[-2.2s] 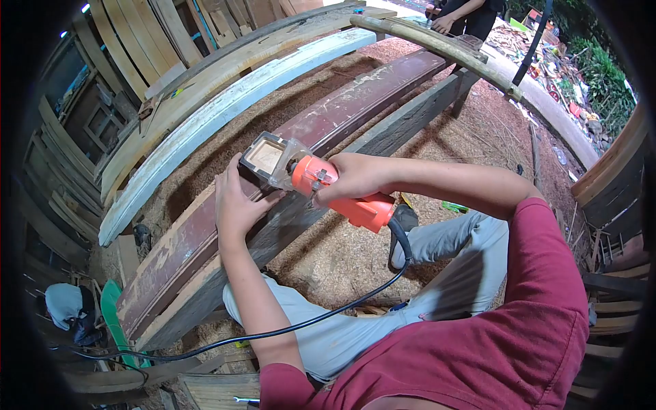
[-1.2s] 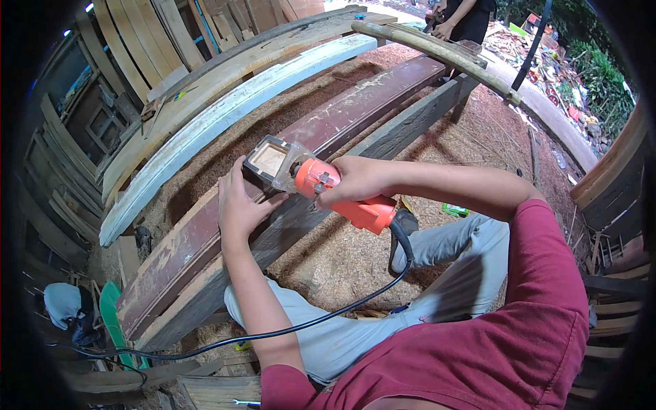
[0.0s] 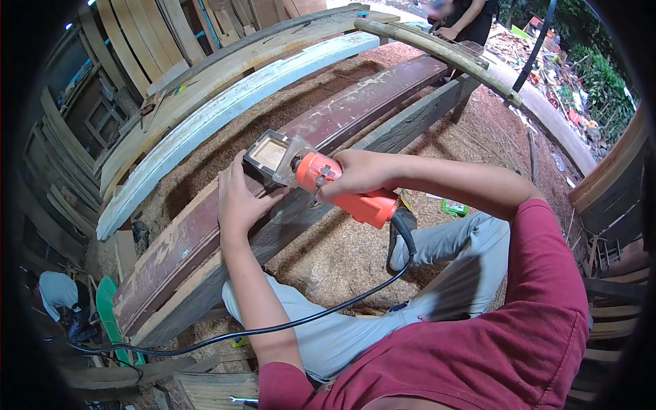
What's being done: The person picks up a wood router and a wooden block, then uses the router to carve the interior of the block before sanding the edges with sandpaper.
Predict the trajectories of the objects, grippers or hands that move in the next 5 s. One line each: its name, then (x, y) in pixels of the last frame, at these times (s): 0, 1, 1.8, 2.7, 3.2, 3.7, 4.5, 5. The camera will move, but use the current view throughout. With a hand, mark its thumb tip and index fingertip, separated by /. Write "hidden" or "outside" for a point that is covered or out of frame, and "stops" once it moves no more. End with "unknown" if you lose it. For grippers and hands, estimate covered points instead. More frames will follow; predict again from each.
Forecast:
orange corded wood router: (341, 188) (340, 187) (340, 187) (364, 166) (355, 126) (323, 110) (349, 112) (359, 121)
dark hollowed wooden block: (269, 155) (268, 156) (268, 156) (273, 159) (277, 152) (273, 154) (280, 146) (283, 143)
left hand: (283, 193)/(244, 151) (283, 192)/(243, 150) (283, 193)/(243, 151) (284, 192)/(241, 151) (285, 185)/(280, 164) (270, 184)/(253, 159) (284, 179)/(246, 148) (285, 178)/(256, 149)
right hand: (325, 201)/(330, 191) (322, 200)/(332, 194) (321, 201)/(333, 195) (344, 165)/(346, 168) (357, 98)/(330, 116) (338, 79)/(304, 103) (365, 83)/(328, 100) (374, 89)/(338, 111)

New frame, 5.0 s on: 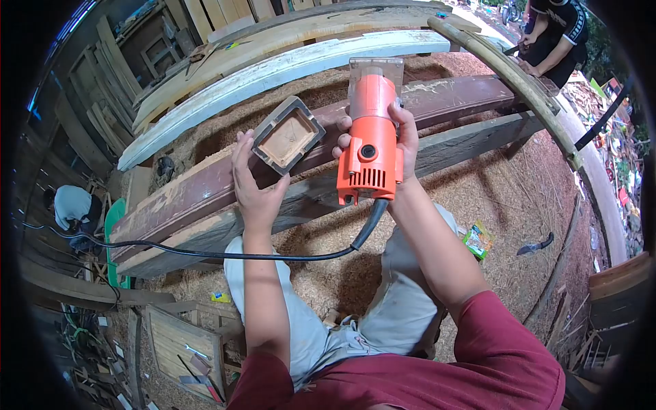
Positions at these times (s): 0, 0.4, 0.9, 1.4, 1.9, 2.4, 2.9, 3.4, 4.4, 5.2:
orange corded wood router: (371, 135) (373, 136) (369, 137) (361, 138) (362, 140) (365, 140) (361, 142) (357, 141) (350, 143) (333, 150)
dark hollowed wooden block: (287, 135) (268, 135) (270, 138) (260, 136) (257, 132) (276, 144) (261, 150) (253, 153) (228, 141) (232, 157)
left hand: (283, 172)/(251, 137) (265, 166)/(239, 132) (268, 162)/(251, 131) (243, 152)/(230, 136) (249, 153)/(236, 133) (289, 168)/(263, 140) (271, 163)/(251, 142) (265, 169)/(244, 148) (211, 133)/(210, 149) (202, 170)/(202, 166)
right hand: (402, 101)/(349, 117) (403, 103)/(351, 119) (395, 104)/(347, 120) (385, 105)/(340, 122) (383, 105)/(339, 127) (388, 106)/(342, 124) (379, 107)/(337, 126) (375, 107)/(334, 127) (367, 109)/(326, 133) (345, 115)/(313, 133)

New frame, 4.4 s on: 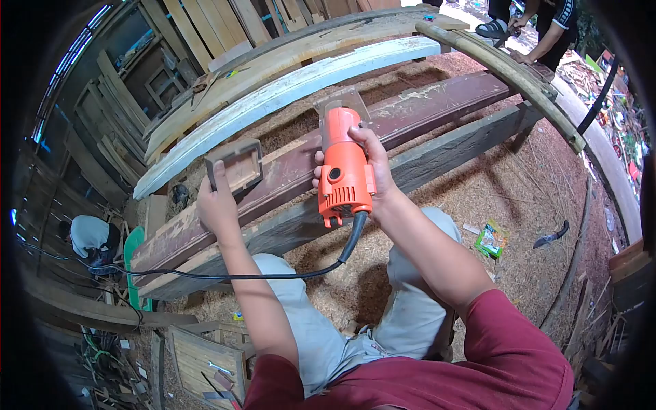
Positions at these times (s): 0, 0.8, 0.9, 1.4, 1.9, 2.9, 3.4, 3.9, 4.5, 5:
orange corded wood router: (344, 160) (329, 168) (328, 168) (331, 167) (336, 165) (349, 172) (271, 270) (194, 351) (199, 337) (196, 344)
dark hollowed wooden block: (236, 167) (241, 182) stops
left hand: (218, 162)/(220, 176) (214, 196)/(214, 192) (214, 196)/(215, 188) (216, 187)/(214, 184) (222, 196)/(218, 190) (321, 245)/(321, 246) (221, 371)/(215, 369) outside outside (151, 359)/(168, 343)
right hand: (356, 126)/(321, 152) (336, 134)/(310, 154) (335, 136)/(310, 154) (337, 135)/(312, 151) (344, 133)/(316, 152) (364, 133)/(334, 150) (259, 234)/(251, 238) (166, 345)/(173, 329) (167, 329)/(182, 330) (176, 340)/(190, 337)

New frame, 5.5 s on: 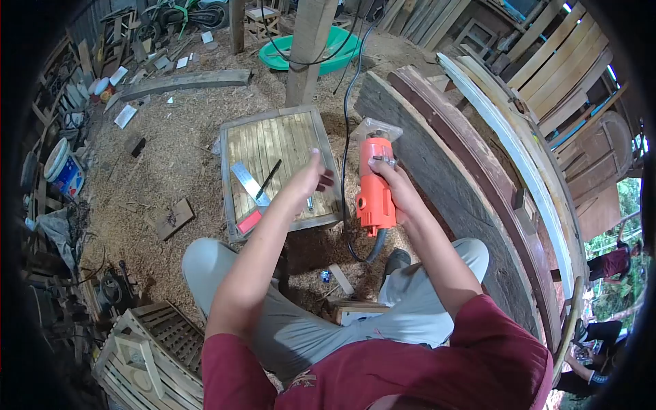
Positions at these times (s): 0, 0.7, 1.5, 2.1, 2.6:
orange corded wood router: (376, 181) (319, 143) (286, 137) (298, 138) (298, 138)
brown piece of sandpaper: (292, 199) (292, 199) (292, 199) (290, 200) (389, 202)
left hand: (315, 147)/(334, 176) (246, 116)/(251, 128) (226, 112)/(216, 107) (238, 121)/(234, 113) (253, 101)/(248, 105)
right hand: (371, 161)/(370, 168) (315, 122)/(317, 132) (287, 114)/(291, 129) (290, 189)/(298, 171) (383, 214)/(401, 191)

